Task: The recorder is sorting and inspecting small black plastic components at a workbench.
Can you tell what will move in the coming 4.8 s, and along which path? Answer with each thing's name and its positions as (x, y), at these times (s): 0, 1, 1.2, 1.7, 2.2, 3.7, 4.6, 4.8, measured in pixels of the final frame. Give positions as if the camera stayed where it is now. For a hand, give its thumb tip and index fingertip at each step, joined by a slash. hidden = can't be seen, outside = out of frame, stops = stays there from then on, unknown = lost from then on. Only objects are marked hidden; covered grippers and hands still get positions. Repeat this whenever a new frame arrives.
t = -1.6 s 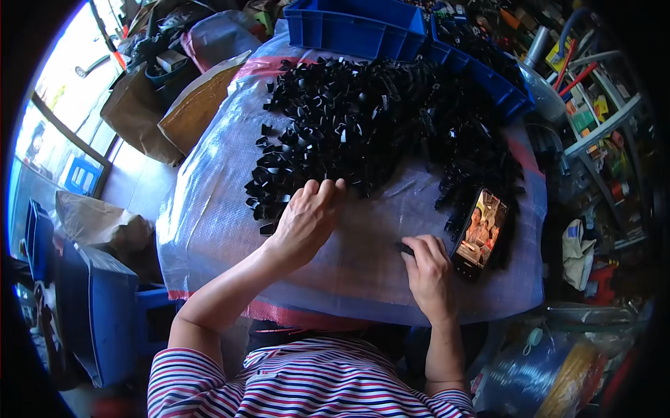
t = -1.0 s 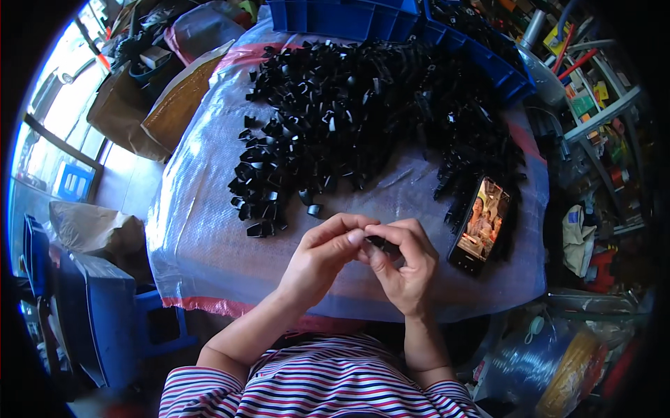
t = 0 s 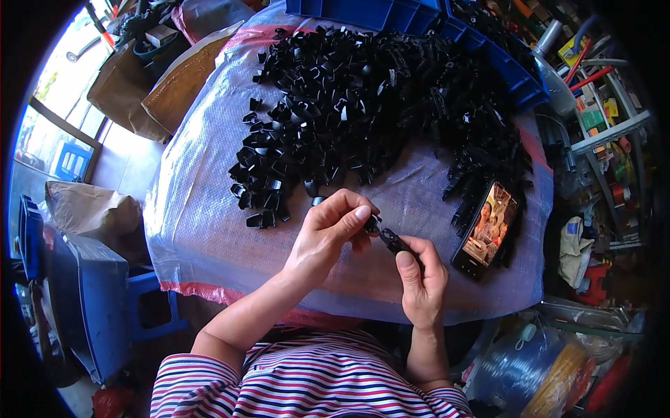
long black plastic part: (396, 243) (304, 191) (312, 199) (338, 224) (337, 208) (291, 229) (332, 213) (348, 210)
long black plastic part: hidden (439, 191) (414, 219) (401, 261) (418, 250) hidden hidden (353, 259)
small black plastic cap: hidden hidden hidden (375, 249) (373, 223) hidden hidden hidden
long black plastic part: hidden hidden hidden hidden hidden hidden (395, 245) (412, 240)
left hand: (365, 207)/(371, 213) (317, 192)/(313, 184) (320, 215)/(328, 199) (372, 244)/(372, 221) (367, 208)/(371, 209) (295, 231)/(292, 207) (359, 235)/(366, 224) (385, 225)/(387, 225)
right hand: (401, 253)/(400, 239) (447, 198)/(446, 187) (409, 228)/(414, 216) (362, 270)/(373, 235) (404, 250)/(407, 224) (429, 157)/(436, 134) (382, 254)/(394, 232) (389, 243)/(402, 233)

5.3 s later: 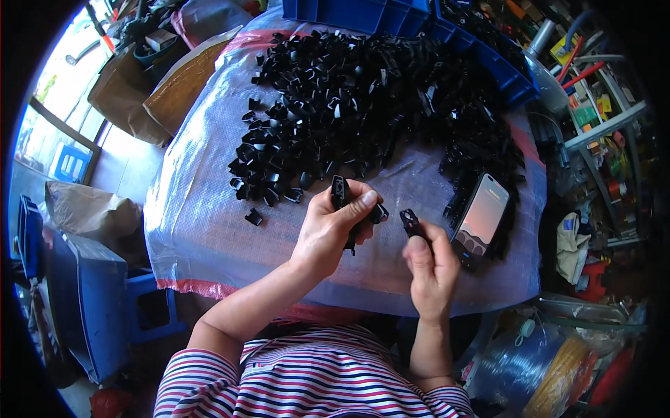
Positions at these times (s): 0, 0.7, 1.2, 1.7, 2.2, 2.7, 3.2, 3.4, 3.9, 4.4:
long black plastic part: (338, 194) (337, 224) (332, 201) (320, 200) (320, 198) (319, 200) hidden hidden hidden hidden
long black plastic part: (351, 240) (346, 245) (343, 248) (339, 240) (336, 239) (335, 234) hidden hidden hidden hidden
long black plastic part: (412, 226) (378, 232) (355, 230) (353, 216) (345, 219) (346, 214) hidden hidden hidden hidden
left hand: (370, 193)/(372, 198) (373, 219)/(372, 220) (341, 187)/(360, 194) (333, 188)/(353, 182) (330, 190)/(349, 179) (312, 174)/(349, 178) (397, 238)/(392, 187) (309, 225)/(299, 177) (306, 238)/(329, 211) (317, 196)/(319, 180)
right hand: (409, 239)/(409, 226) (381, 242)/(382, 237) (478, 262)/(477, 255) (492, 259)/(489, 251) (488, 260)/(484, 253) (483, 252)/(481, 242) (402, 224)/(367, 198) (447, 200)/(412, 184) (543, 41)/(527, 49) (398, 150)/(391, 142)

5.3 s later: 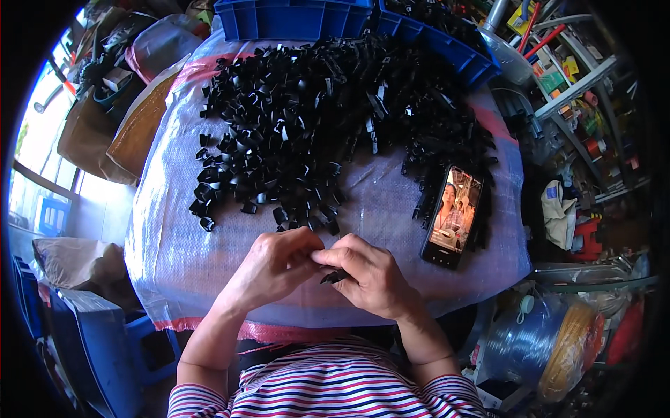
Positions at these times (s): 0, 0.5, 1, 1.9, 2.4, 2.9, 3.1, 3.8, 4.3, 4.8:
long black plastic part: (335, 276) (399, 274) (397, 270) (360, 254) (340, 250) (236, 214) (284, 234) (234, 224) (275, 234) (282, 228)
small black plastic cap: hidden (314, 250) (332, 265) (329, 235) hidden hidden hidden hidden hidden hidden
long black plastic part: hidden hidden hidden hidden hidden hidden (364, 159) (369, 227) (342, 256) (340, 253)
left hand: (316, 265)/(317, 252) (312, 253)/(317, 247) (330, 263)/(337, 225) (320, 222)/(326, 223) (330, 241)/(331, 235) (262, 208)/(266, 202) (275, 243)/(277, 224) (267, 226)/(266, 212) (307, 239)/(307, 234) (310, 224)/(314, 226)
right hand: (333, 274)/(317, 252) (377, 265)/(384, 251) (377, 272)/(380, 239) (356, 263)/(355, 247) (339, 255)/(338, 252) (369, 133)/(376, 120) (369, 172)/(373, 159) (365, 235)/(372, 218) (332, 264)/(336, 240) (343, 262)/(344, 249)

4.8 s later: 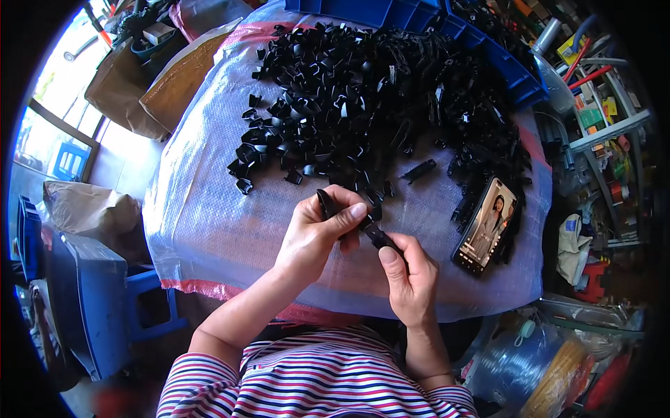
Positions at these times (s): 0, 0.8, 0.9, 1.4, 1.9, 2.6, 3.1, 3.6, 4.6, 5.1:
long black plastic part: (328, 205) (289, 198) (269, 192) (295, 196) (317, 200) (330, 229) (323, 220) (325, 224) (328, 232) (311, 233)
long black plastic part: (381, 240) (322, 191) (289, 188) (326, 218) (337, 202) (346, 222) (344, 219) (347, 223) (345, 227) (323, 217)
long black plastic part: (419, 171) (419, 171) (414, 175) (384, 243) (397, 247) (389, 243) (387, 239) (393, 253) (392, 255) (358, 230)
left hand: (359, 205)/(361, 208) (301, 189)/(322, 176) (301, 201)/(315, 182) (333, 225)/(333, 204) (359, 208)/(357, 209) (374, 232)/(366, 223) (362, 220)/(366, 211) (368, 231)/(366, 225) (374, 236)/(369, 230) (350, 225)/(364, 216)
right hand: (384, 250)/(385, 237) (416, 183)/(411, 165) (423, 184)/(417, 161) (389, 248)/(398, 235) (392, 254)/(400, 235) (380, 244)/(388, 239) (381, 246)/(389, 226) (397, 256)/(401, 247) (395, 258)/(398, 251) (358, 243)/(371, 235)

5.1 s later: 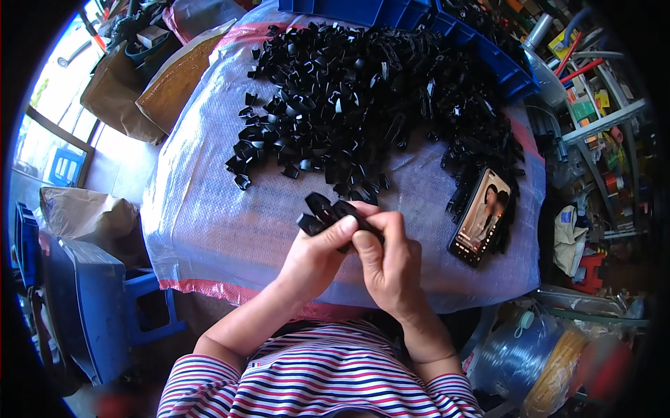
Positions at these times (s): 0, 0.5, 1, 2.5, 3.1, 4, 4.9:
long black plastic part: (311, 225) (298, 209) hidden hidden hidden hidden hidden
long black plastic part: (322, 209) (313, 197) hidden hidden hidden hidden hidden
long black plastic part: (357, 220) (335, 221) (327, 199) hidden hidden hidden hidden
long black plastic part: hidden (394, 150) (415, 214) (397, 255) (392, 260) (413, 259) (384, 236)
left hand: (349, 215)/(362, 207) (310, 206)/(355, 179) (305, 199)/(338, 164) (376, 243)/(364, 221) (392, 244)/(380, 221) (389, 231)/(382, 219) (375, 221)/(350, 211)
right hand: (357, 233)/(369, 226) (400, 153)/(400, 144) (402, 216)/(409, 207) (385, 255)/(395, 234) (383, 250)/(396, 236) (390, 238)/(402, 230) (391, 243)/(391, 240)

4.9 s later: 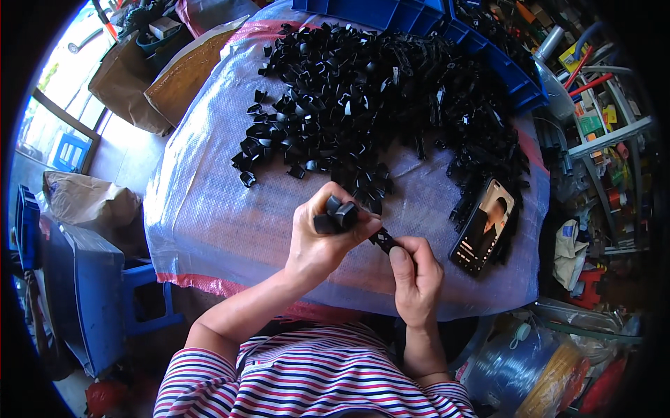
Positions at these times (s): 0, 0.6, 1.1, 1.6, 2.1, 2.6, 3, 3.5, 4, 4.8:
long black plastic part: hidden hidden hidden hidden hidden hidden (405, 211) (405, 235) (392, 248) (405, 239)
small black plastic cap: hidden hidden hidden hidden hidden hidden hidden hidden (368, 248) (375, 220)
left hand: (377, 226)/(352, 215) (384, 258)/(379, 226) (363, 204)/(397, 185) (365, 191)/(359, 165) (339, 178)/(341, 169) (359, 196)/(369, 185) (345, 212)/(360, 198) (376, 219)/(378, 212) (390, 226)/(393, 212) (368, 204)/(379, 211)
right hand: (392, 249)/(392, 246) (373, 245)/(393, 221) (360, 240)/(404, 201) (540, 71)/(542, 76) (542, 70)/(542, 73) (415, 155)/(417, 143) (404, 221)/(410, 206) (395, 237)/(401, 218) (371, 259)/(377, 234) (405, 245)/(403, 231)

